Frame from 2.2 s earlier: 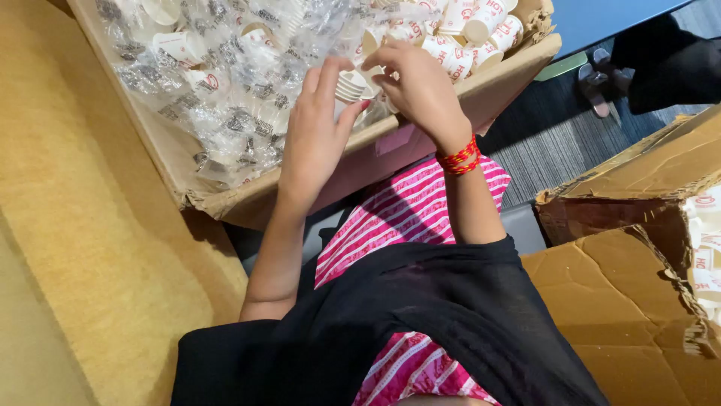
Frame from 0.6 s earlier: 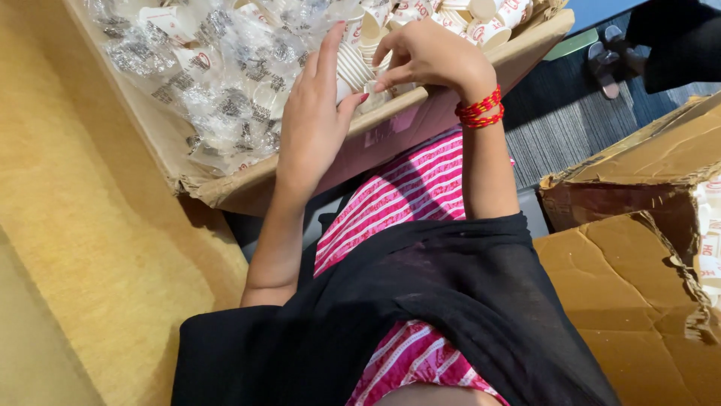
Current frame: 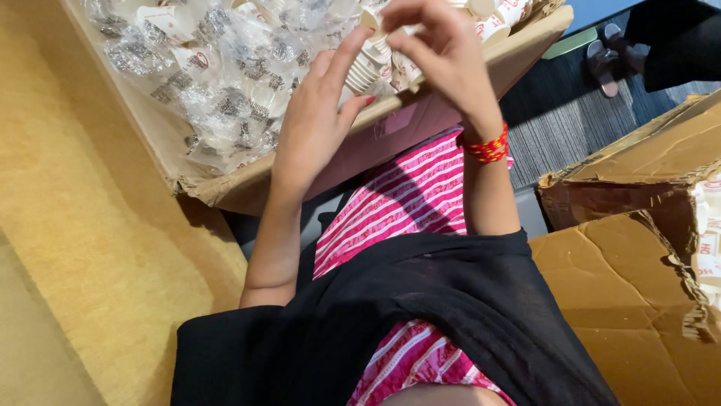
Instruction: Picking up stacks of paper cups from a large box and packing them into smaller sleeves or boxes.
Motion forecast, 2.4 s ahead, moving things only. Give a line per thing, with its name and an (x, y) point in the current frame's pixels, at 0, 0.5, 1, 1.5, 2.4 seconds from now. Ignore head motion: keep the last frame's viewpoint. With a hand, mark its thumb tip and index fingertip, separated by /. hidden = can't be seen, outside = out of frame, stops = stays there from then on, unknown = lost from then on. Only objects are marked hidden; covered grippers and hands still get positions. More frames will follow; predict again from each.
stack of white paper cups: (360, 70) (352, 65) (352, 55) (368, 146) (305, 91)
white paper cup with red print: hidden hidden (468, 32) (410, 156) hidden
left hand: (366, 97)/(362, 26) (361, 92)/(344, 11) (365, 79)/(321, 22) (363, 163)/(391, 102) (344, 93)/(304, 62)

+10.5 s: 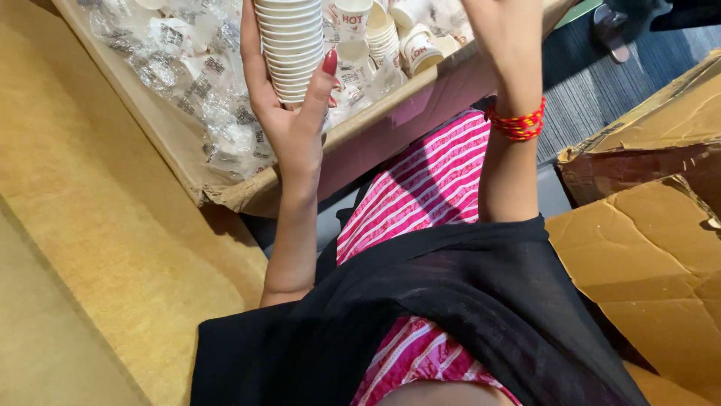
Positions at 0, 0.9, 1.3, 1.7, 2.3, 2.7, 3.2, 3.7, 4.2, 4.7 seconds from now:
stack of white paper cups: (293, 47) (354, 47) (410, 67) (415, 71) (507, 97) (523, 92) (514, 96) (524, 99) (529, 85) (528, 72)
clear printed plastic sleeve: hidden (434, 136) (440, 145) (449, 136) (485, 203) (493, 202) (477, 193) (442, 211) (427, 180) (469, 152)
left hand: (333, 61)/(257, 12) (308, 51)/(327, 28) (418, 63)/(436, 63) (435, 73)/(412, 39) (503, 122)/(484, 62) (487, 96)/(487, 76) (464, 82)/(445, 111) (442, 37)/(444, 87) (469, 41)/(470, 77) (510, 101)/(515, 66)

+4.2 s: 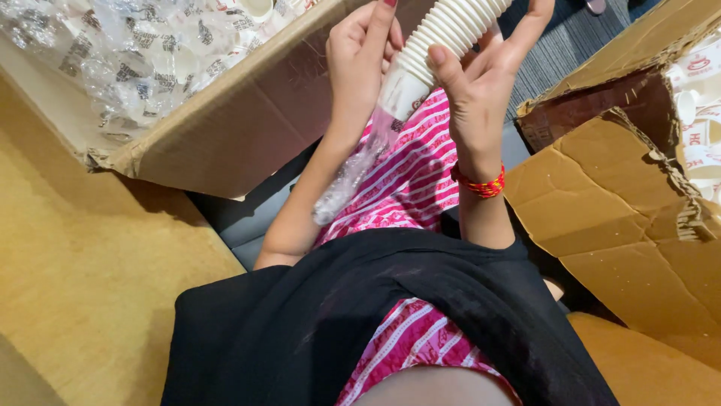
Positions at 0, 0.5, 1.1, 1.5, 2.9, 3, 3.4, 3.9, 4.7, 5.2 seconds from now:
stack of white paper cups: (443, 41) (447, 30) (453, 48) (443, 53) (430, 80) (430, 77) (438, 79) (438, 97) (445, 133) (417, 147)
clear printed plastic sleeve: (366, 152) (400, 118) (414, 138) (377, 134) (392, 158) (395, 158) (476, 119) (490, 131) (461, 131) (422, 145)
left hand: (385, 3)/(396, 43) (429, 60)/(434, 25) (432, 78)/(426, 7) (401, 60)/(419, 31) (435, 86)/(430, 31) (433, 86)/(428, 35) (384, 72)/(407, 65) (411, 82)/(405, 84) (388, 61)/(386, 70) (388, 78)/(386, 81)
right hand: (431, 51)/outside (429, 44)/outside (447, 65)/outside (425, 79)/(509, 18) (436, 95)/(444, 93) (440, 87)/(447, 86) (457, 73)/(455, 75) (460, 79)/(448, 79) (440, 93)/(435, 93) (428, 105)/(414, 103)

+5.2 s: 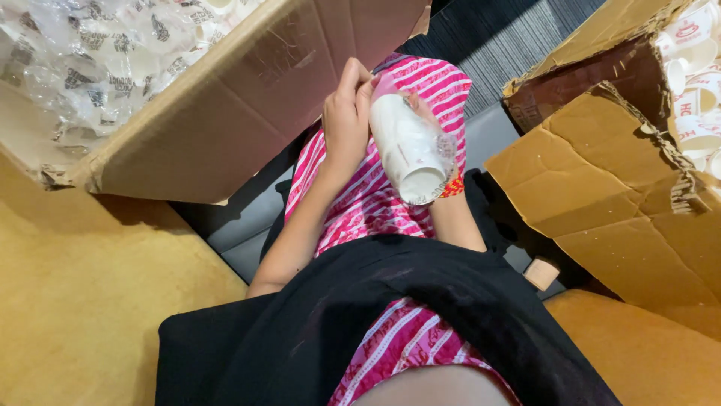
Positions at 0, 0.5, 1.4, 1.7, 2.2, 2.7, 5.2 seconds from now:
stack of white paper cups: (406, 147) (401, 178) (418, 201) (337, 217) (354, 203) (312, 159) hidden
clear printed plastic sleeve: (410, 144) (401, 175) (418, 199) (339, 204) (354, 203) (309, 159) hidden
left hand: (369, 79)/(367, 82) (348, 69)/(342, 82) (357, 132)/(375, 148) (317, 115)/(344, 141) (315, 101)/(346, 122) (258, 84)/(293, 89) (246, 11)/outside
right hand: (414, 101)/(400, 100) (396, 110)/(380, 111) (397, 99)/(383, 106) (417, 55)/(409, 70) (379, 110)/(362, 120) (321, 143)/(305, 96) outside

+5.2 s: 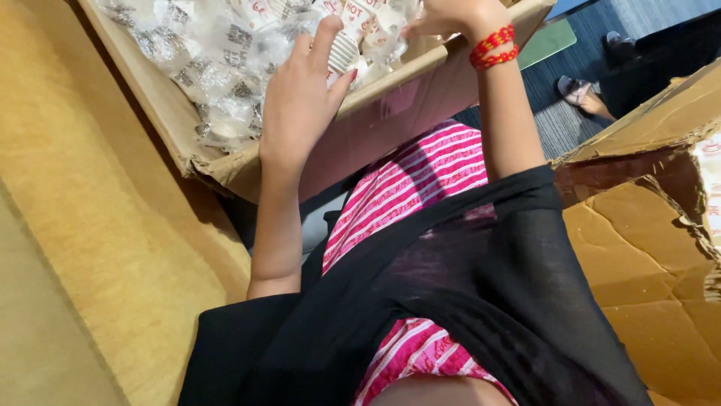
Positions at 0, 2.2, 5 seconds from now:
stack of white paper cups: (340, 54) (338, 44) (347, 36)
left hand: (351, 74)/(335, 20) (344, 74)/outside (330, 79)/(316, 8)
right hand: (401, 29)/(431, 15) (398, 10)/outside (429, 9)/outside

